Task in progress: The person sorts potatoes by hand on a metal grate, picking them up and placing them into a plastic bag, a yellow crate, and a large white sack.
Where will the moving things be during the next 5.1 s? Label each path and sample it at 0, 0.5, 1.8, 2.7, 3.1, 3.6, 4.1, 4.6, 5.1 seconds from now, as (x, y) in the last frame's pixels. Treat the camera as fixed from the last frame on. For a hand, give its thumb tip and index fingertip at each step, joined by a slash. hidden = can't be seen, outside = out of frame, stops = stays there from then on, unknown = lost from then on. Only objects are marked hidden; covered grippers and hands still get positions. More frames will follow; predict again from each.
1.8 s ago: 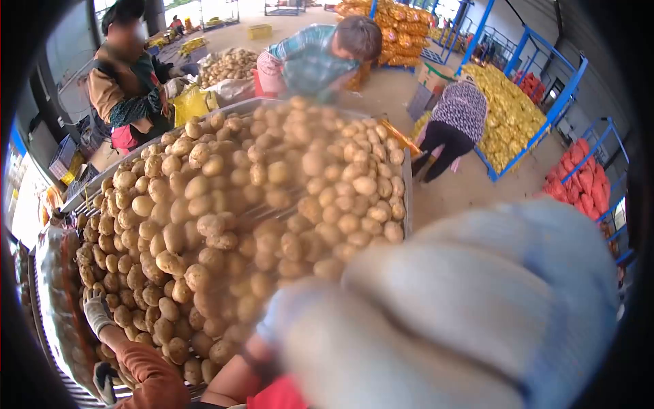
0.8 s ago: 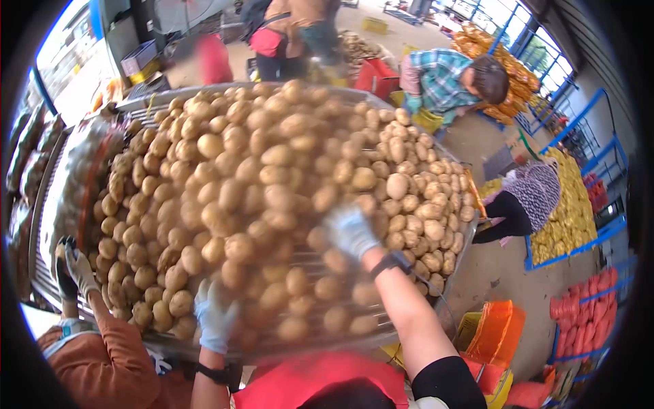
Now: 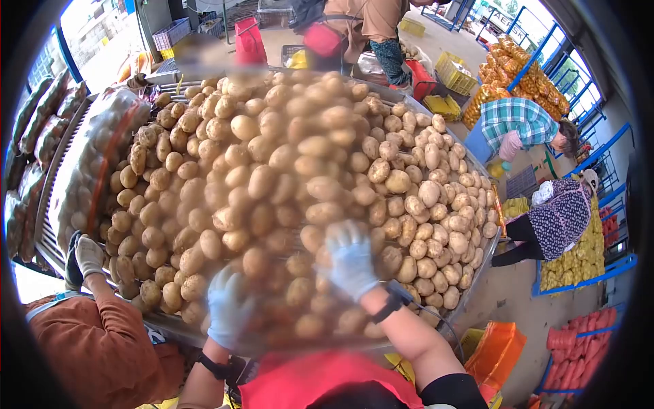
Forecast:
round tan potato: hidden hidden hidden hidden hidden (357, 217) (394, 292) (389, 296) (373, 301)
oval tan potato: hidden hidden hidden hidden hidden hidden hidden (270, 122) (306, 171)
left hand: (253, 295)/(241, 273) (270, 224)/(267, 204) (291, 194)/(284, 169) (367, 277)/(357, 277) (323, 155)/(324, 133) (343, 206)/(354, 195) (281, 165)/(276, 147) (278, 129)/(266, 108) (290, 160)/(314, 156)
right hand: (321, 265)/(329, 239) (392, 309)/(405, 293) (397, 312)/(402, 304) (386, 284)/(391, 269) (414, 268)/(406, 262) (381, 260)/(377, 247) (405, 286)/(392, 270) (399, 291)/(391, 275) (388, 279)/(367, 280)

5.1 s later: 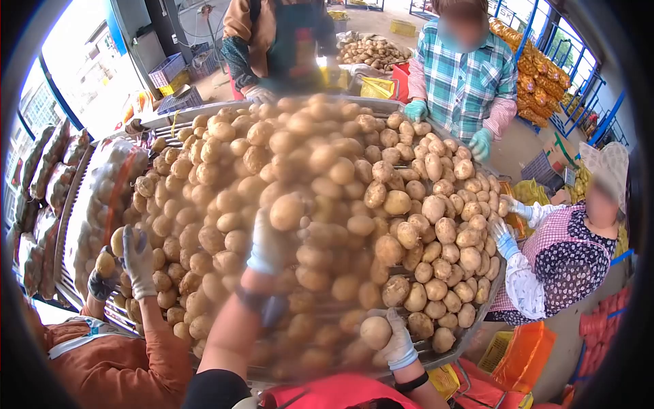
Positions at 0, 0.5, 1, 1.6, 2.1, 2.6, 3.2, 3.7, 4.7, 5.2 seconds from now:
round tan potato: (375, 332) (369, 329) (362, 331) (367, 327) (401, 333) (388, 314) (414, 330) (417, 331) (458, 404) hidden
round tan potato: hidden (288, 136) (289, 224) (367, 292) (406, 302) (408, 286) (432, 307) (439, 305) hidden hidden
round golden potato: hidden hidden hidden hidden hidden hidden (352, 177) (394, 254) (473, 382) (453, 384)
left hand: (271, 202)/(296, 194) (292, 149)/(282, 126) (263, 218)/(293, 207) (354, 257)/(357, 253) (354, 188)/(360, 162) (377, 277)/(380, 259) (352, 197)/(362, 178) (380, 242)/(403, 248) (482, 372)/(480, 367) (456, 361)/(460, 350)
right hand: (389, 310)/(369, 311) (360, 337)/(362, 315) (377, 303)/(350, 306) (372, 307)/(368, 291) (420, 309)/(398, 298) (429, 299)/(390, 283) (449, 317)/(411, 305) (460, 315)/(418, 300) (474, 400)/(470, 390) (463, 383)/(461, 376)

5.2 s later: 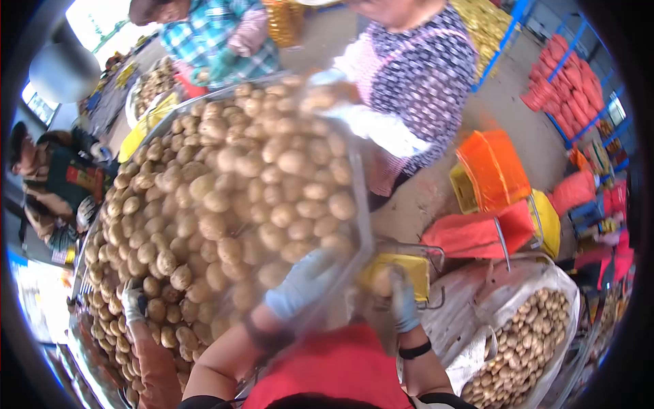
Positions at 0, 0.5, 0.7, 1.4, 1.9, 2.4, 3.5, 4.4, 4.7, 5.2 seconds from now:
oval tan potato: hidden hidden hidden hidden hidden hidden hidden hidden (194, 221) (256, 254)
left hand: (334, 271)/(336, 255) (156, 193)/(153, 187) (163, 176)/(156, 163) (169, 186)/(160, 168) (272, 264)/(262, 228) (169, 276)/(152, 265) (178, 277)/(152, 264) stops
right hand: (392, 273)/(388, 266) (362, 248)/(367, 233) (329, 246)/(331, 230) (277, 253)/(274, 243) (314, 247)/(306, 238) (493, 269)/(492, 267) (194, 212)/(181, 215) (153, 239)/(153, 225) (196, 224)/(197, 209) (242, 263)/(243, 239)

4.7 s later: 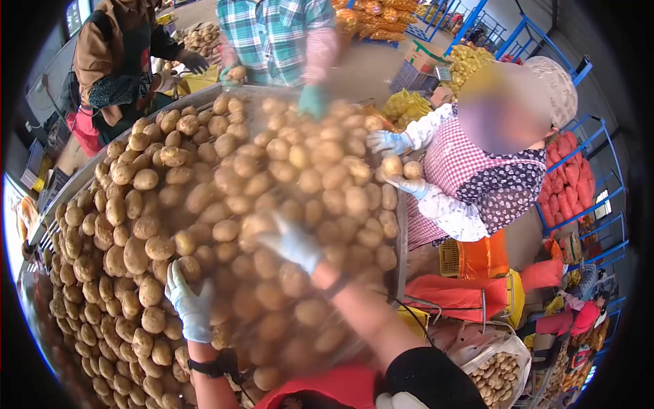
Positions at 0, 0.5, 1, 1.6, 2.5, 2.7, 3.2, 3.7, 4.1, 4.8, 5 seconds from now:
oval tan potato: (255, 229) (361, 285) hidden hidden hidden hidden hidden hidden hidden hidden hidden
left hand: (206, 285)/(176, 261) (201, 281)/(173, 259) (198, 278)/(171, 257) (216, 326)/(203, 308) (209, 344)/(203, 338) (216, 342)/(210, 334) (202, 333)/(181, 315) (215, 329)/(188, 303) (216, 330)/(188, 305) (228, 325)/(200, 302) (237, 328)/(220, 310)
right hand: (260, 234)/(259, 215) (348, 294)/(345, 269) (392, 336)/(401, 319) (312, 272)/(310, 243) (263, 218)/(261, 204) (206, 237)/(206, 211) (233, 250)/(242, 230) (183, 241)/(181, 213) (223, 226)/(227, 209) (258, 313)/(246, 283) (300, 276)/(293, 253)

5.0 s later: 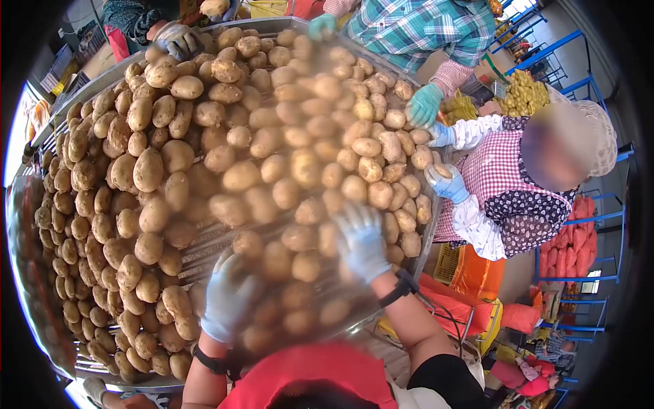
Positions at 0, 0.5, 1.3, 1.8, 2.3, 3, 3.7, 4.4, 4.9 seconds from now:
large blemished potato: hidden hidden (345, 224) (351, 217) (383, 267) (373, 302) (323, 336) (318, 335) (399, 316)
left hand: (249, 280)/(235, 255) (192, 336)/(169, 312) (233, 337)/(208, 304) (216, 356)/(177, 325) (258, 328)/(227, 288) (326, 331)/(315, 292) (301, 330)/(322, 303) (299, 310)/(326, 312) (262, 313)/(270, 309)
right hand: (334, 239)/(335, 212) (359, 190)/(370, 164) (345, 265)/(349, 244) (344, 221)/(352, 204) (411, 256)/(389, 240) (396, 286)/(366, 277) (303, 349)/(325, 309) (331, 315)/(323, 300) (384, 324)/(401, 299)

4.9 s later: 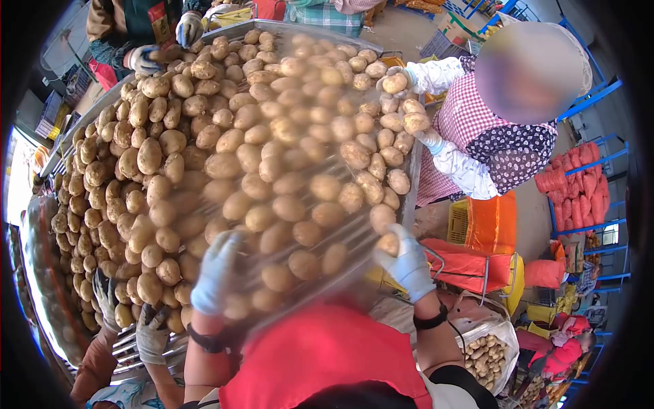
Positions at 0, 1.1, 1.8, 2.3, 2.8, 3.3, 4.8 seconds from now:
yellowish potato: hidden hidden hidden (237, 255) (273, 263) (313, 224) hidden
left hand: (240, 237)/(252, 241) (219, 313)/(199, 300) (230, 254)/(213, 239) (222, 255)/(237, 236) (253, 253)/(280, 242) (265, 267)/(273, 260) (286, 269)/(282, 255)
right hand: (374, 257)/(387, 229) (339, 160)/(335, 148) (290, 179)/(283, 153) (307, 235)/(305, 210) (271, 290)/(264, 243) (308, 238)/(315, 207) (400, 236)/(399, 228)

